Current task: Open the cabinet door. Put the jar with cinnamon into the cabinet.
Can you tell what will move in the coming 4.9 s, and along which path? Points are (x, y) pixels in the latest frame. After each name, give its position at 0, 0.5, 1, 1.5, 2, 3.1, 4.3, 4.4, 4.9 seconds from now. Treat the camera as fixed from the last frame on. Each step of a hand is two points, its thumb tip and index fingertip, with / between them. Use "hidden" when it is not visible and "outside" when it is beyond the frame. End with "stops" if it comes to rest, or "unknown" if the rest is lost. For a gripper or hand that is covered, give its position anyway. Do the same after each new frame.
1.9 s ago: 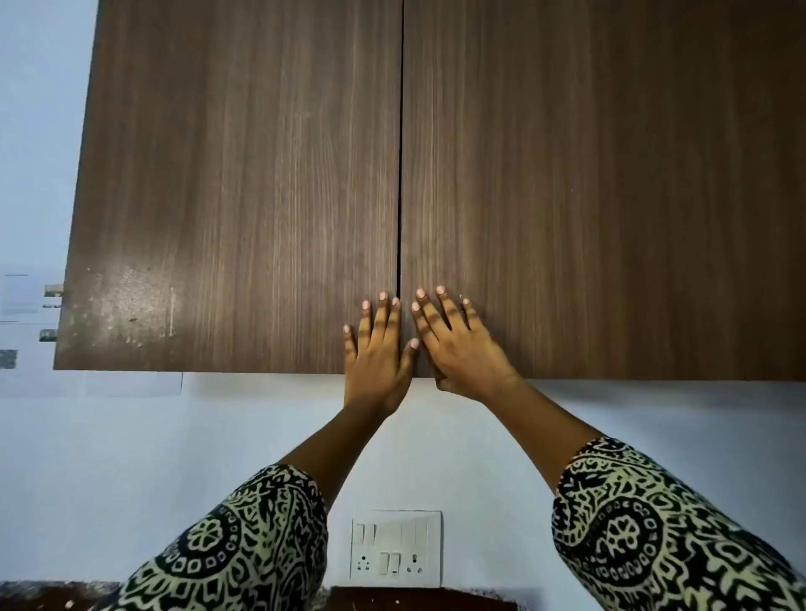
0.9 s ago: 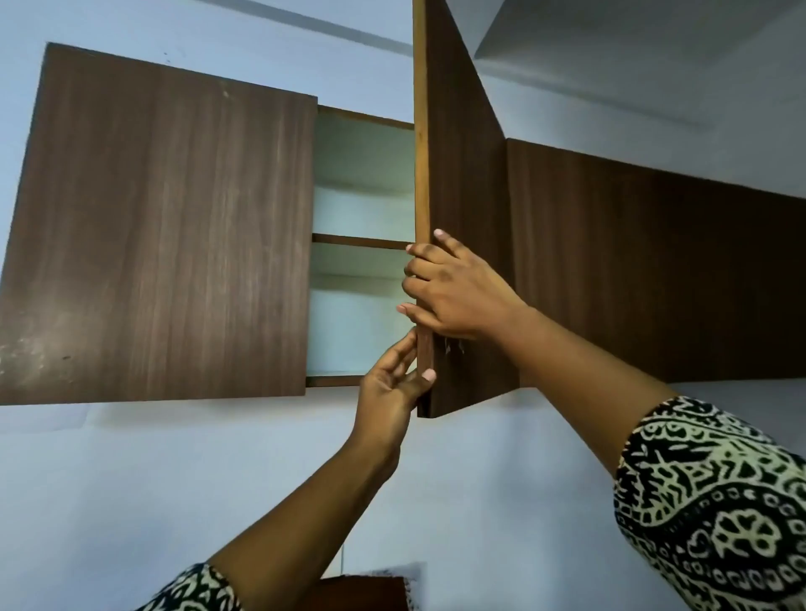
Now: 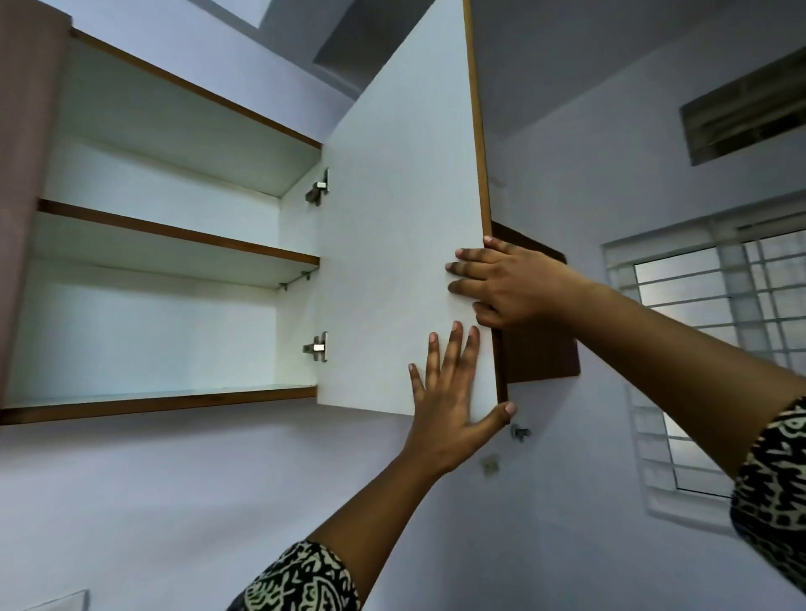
right wooden cabinet door: (403, 227) (423, 242) (197, 374) stops
left wooden cabinet door: (25, 176) (25, 176) (25, 176) outside outside hidden outside stops
left hand: (517, 400)/(473, 326) (552, 403)/(508, 331) (194, 332)/(209, 327) (11, 327)/(17, 321) outside unknown
right hand: (463, 303)/(441, 276) (492, 312)/(472, 285) (228, 337)/(210, 341) (13, 366)/outside outside unknown

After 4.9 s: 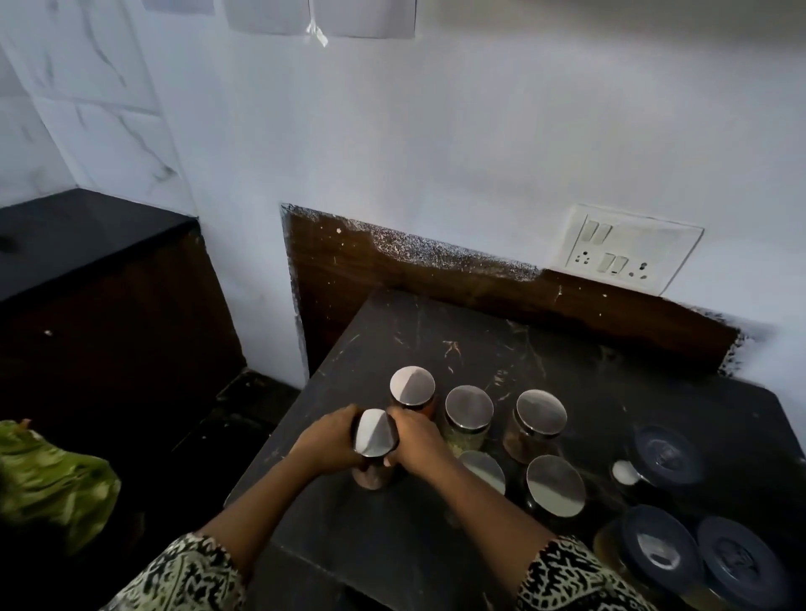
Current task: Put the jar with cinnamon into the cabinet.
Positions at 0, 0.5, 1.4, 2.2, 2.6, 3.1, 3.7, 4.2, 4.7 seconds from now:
cinnamon jar: (374, 450) (450, 286) outside outside outside outside outside outside outside
left hand: (376, 460)/(373, 413) (453, 286)/(446, 224) outside outside outside outside outside outside outside
right hand: (386, 459)/(387, 417) (461, 278)/(474, 230) (751, 109)/outside outside outside outside outside outside outside

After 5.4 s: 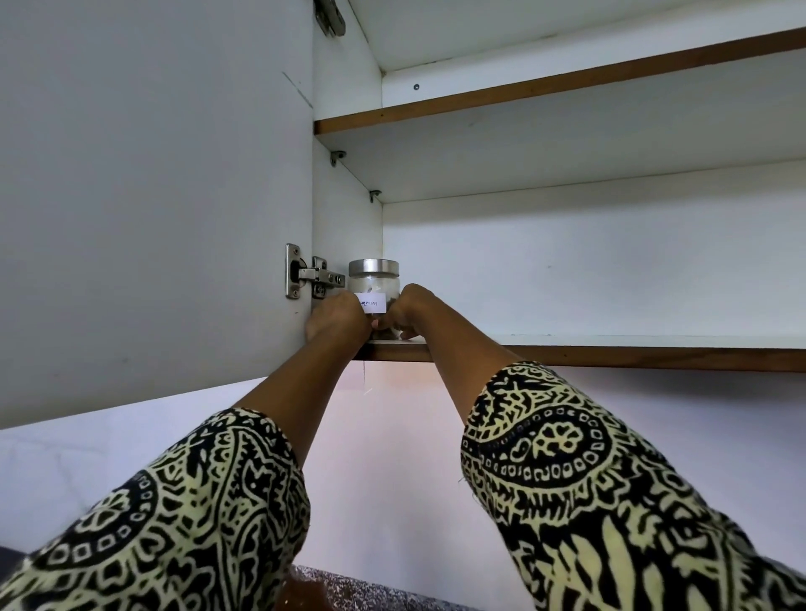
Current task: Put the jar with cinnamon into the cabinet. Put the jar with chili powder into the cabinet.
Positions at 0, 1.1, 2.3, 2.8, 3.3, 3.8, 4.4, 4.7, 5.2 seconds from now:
red chili powder jar: hidden outside outside outside outside outside outside outside (706, 254)
left hand: (367, 322)/(352, 311) outside outside/(563, 544) outside/(747, 384) outside outside outside outside (661, 308)/(614, 256)
right hand: (367, 329)/(389, 319) outside outside/(630, 563) outside outside outside outside outside (705, 308)/(697, 245)

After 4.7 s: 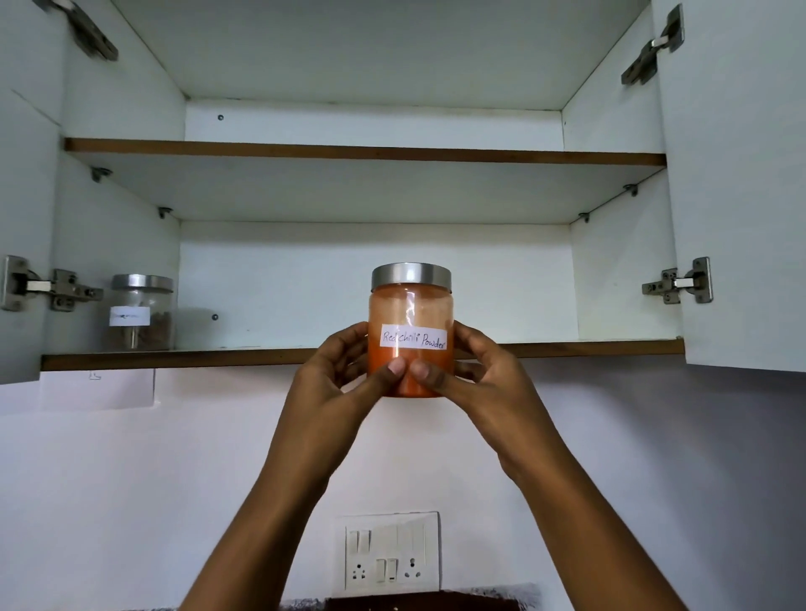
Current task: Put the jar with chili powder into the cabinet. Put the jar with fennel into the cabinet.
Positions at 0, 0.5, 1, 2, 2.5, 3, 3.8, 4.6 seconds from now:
red chili powder jar: (411, 330) (298, 286) (215, 296) (206, 312) stops
fennel jar: outside outside outside outside outside outside outside (242, 566)
left hand: (400, 366)/(381, 322) (277, 318)/(269, 283) (192, 318)/(196, 300) (195, 333)/(181, 329) (168, 383)/(175, 359) outside outside (280, 527)/(287, 494)
right hand: (412, 367)/(433, 316) (297, 318)/(326, 278) (203, 322)/(235, 291) (192, 336)/(227, 318) (189, 388)/(210, 356) outside outside (289, 589)/(321, 476)

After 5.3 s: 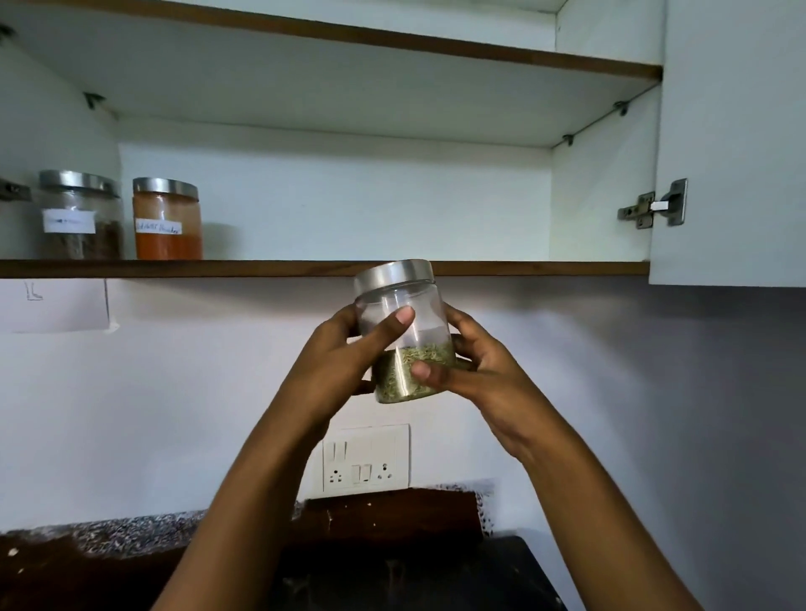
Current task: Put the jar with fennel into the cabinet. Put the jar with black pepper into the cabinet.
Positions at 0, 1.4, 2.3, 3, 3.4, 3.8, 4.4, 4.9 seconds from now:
fennel jar: (405, 331) (469, 293) (243, 207) (227, 220) stops
left hand: (416, 313)/(404, 301) (464, 329)/(444, 287) (238, 228)/(235, 222) (227, 240)/(207, 241) (221, 241)/(199, 232) (203, 232)/(204, 216) outside outside
right hand: (404, 373)/(423, 297) (462, 349)/(475, 273) (238, 243)/(264, 214) (222, 253)/(252, 232) (215, 257)/(247, 239) (229, 247)/(251, 233) outside outside

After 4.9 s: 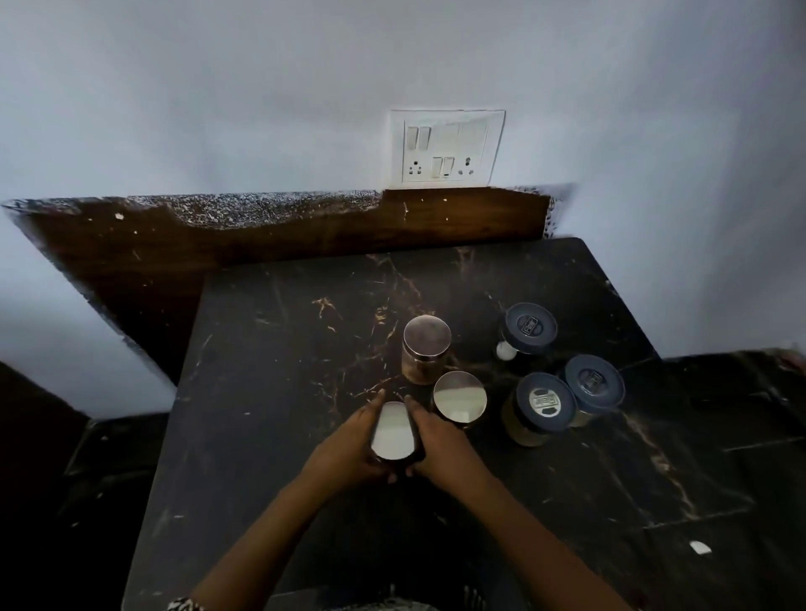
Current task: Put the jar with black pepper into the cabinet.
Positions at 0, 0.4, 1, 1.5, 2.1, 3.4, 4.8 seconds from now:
black pepper jar: (394, 438) (402, 390) outside hidden hidden hidden outside
left hand: (399, 474)/(384, 385) (401, 429)/(390, 358) outside outside outside unknown
right hand: (405, 467)/(407, 390) (414, 419)/(410, 353) (552, 63)/outside outside outside unknown

